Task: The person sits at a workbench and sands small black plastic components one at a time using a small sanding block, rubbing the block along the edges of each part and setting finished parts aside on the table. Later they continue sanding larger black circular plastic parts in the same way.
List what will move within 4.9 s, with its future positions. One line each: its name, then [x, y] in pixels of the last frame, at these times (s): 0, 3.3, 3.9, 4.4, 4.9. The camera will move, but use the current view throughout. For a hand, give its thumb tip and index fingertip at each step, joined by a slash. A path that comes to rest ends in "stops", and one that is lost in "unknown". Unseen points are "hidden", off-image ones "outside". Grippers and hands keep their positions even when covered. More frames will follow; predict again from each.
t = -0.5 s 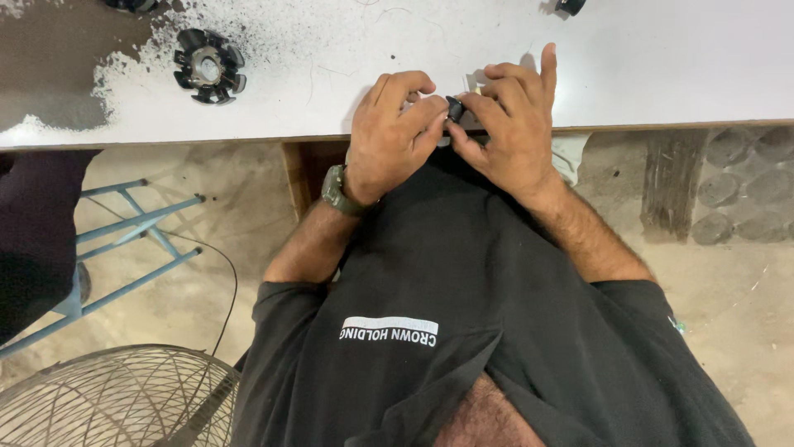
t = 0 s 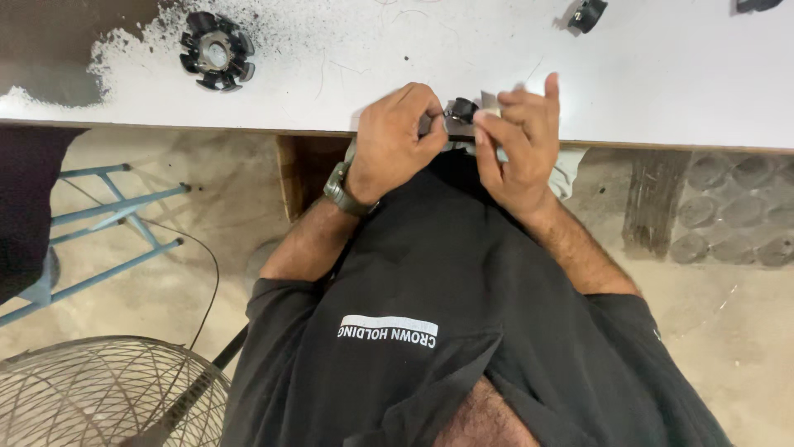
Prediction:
small blade-like sanding tool with tan grip: [490, 106] [574, 15] [429, 122] [494, 94] [527, 106]
black circular part with metal hub: hidden hidden hidden outside [467, 107]
left hand: [438, 117]/[430, 115] [492, 38]/outside outside outside [486, 144]/[478, 64]
right hand: [474, 129]/[479, 117] [573, 26]/[587, 17] [431, 127]/[440, 118] [493, 106]/[499, 98] [524, 120]/[548, 104]

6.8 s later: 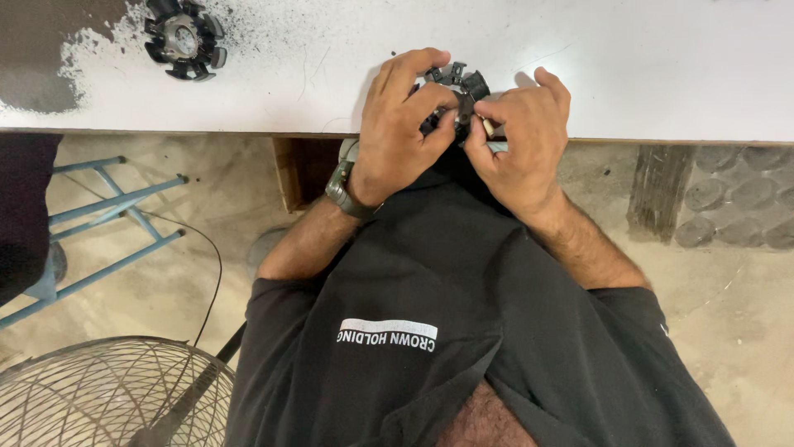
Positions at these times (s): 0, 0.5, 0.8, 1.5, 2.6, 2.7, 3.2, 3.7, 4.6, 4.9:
small blade-like sanding tool with tan grip: [485, 124] [489, 120] [489, 121] [485, 116] [491, 106] [490, 105] [480, 123] [476, 122] [541, 92] [599, 61]
black circular part with metal hub: [452, 102] [453, 99] [452, 101] [452, 104] [447, 105] [447, 105] [450, 111] [451, 114] [511, 90] [636, 32]
black circular part with metal hub: [185, 41] [185, 41] [185, 41] [185, 41] [185, 41] [185, 41] [185, 41] [185, 41] [185, 41] [211, 30]
left hand: [449, 112]/[449, 102] [457, 102]/[452, 94] [454, 104]/[449, 98] [456, 101]/[450, 96] [434, 86]/[437, 74] [430, 85]/[433, 76] [438, 91]/[442, 74] [435, 107]/[436, 95] [349, 52]/[328, 29] [254, 33]/outside
right hand: [476, 116]/[483, 107] [479, 115]/[489, 108] [481, 118]/[489, 110] [480, 114]/[484, 106] [479, 101]/[487, 92] [479, 100]/[486, 90] [470, 116]/[478, 111] [468, 119]/[474, 113] [532, 85]/[540, 78] [595, 74]/[611, 64]

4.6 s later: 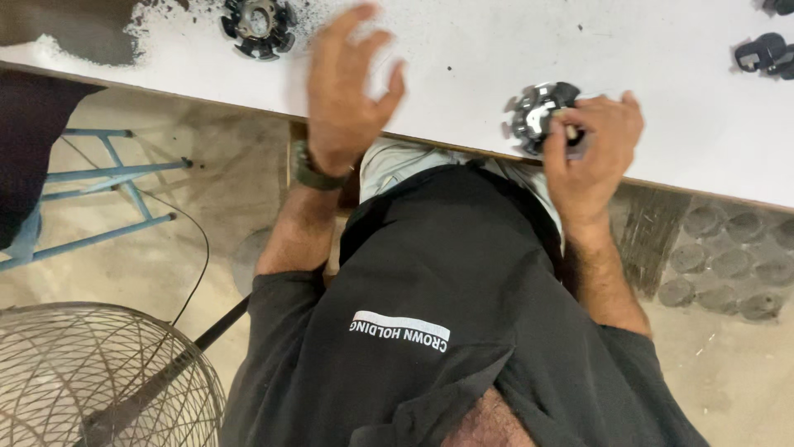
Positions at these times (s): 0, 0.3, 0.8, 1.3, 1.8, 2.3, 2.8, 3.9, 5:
small blade-like sanding tool with tan grip: [567, 128] [623, 110] [586, 120] [504, 135] [502, 137] [504, 134] [507, 138] [513, 128] [497, 139]
black circular part with metal hub: [545, 119] [663, 88] [681, 81] stops
black circular part with metal hub: [258, 24] [274, 18] [476, 116] [472, 113] [474, 113] [478, 112] [480, 112] [474, 119] [479, 123]
left hand: [401, 60]/[389, 35] [310, 29]/outside [481, 165]/[513, 72] [467, 114]/[470, 94] [470, 113]/[475, 101] [481, 116]/[479, 107] [475, 115]/[470, 110] [461, 118]/[470, 105] [464, 117]/[465, 106]
right hand: [559, 121]/[569, 116] [617, 121]/[633, 114] [584, 130]/[599, 122] [496, 134]/[505, 123] [495, 132]/[501, 121] [497, 127]/[503, 123] [500, 131]/[507, 126] [506, 120]/[512, 113] [490, 133]/[496, 127]

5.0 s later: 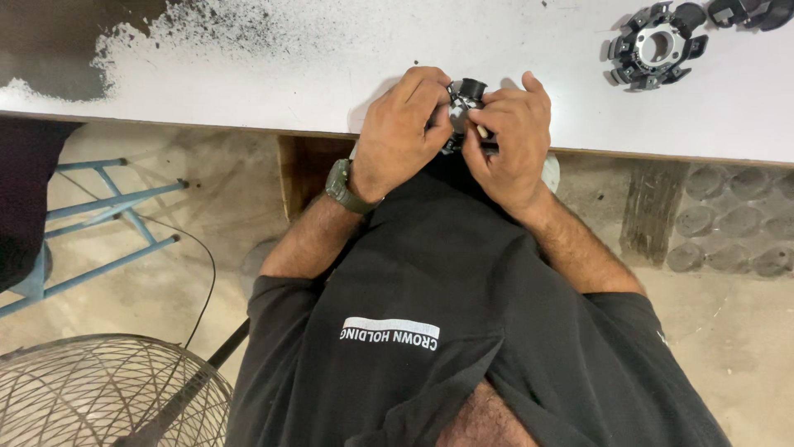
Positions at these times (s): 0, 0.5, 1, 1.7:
small blade-like sanding tool with tan grip: [478, 128] [528, 78] [520, 100] [534, 103]
black circular part with metal hub: [457, 114] [499, 74] outside outside
left hand: [442, 110]/[441, 99] [433, 96]/[428, 81] unknown
right hand: [471, 122]/[475, 116] [516, 73]/[523, 65] [516, 103]/[529, 95] [534, 110]/[551, 97]

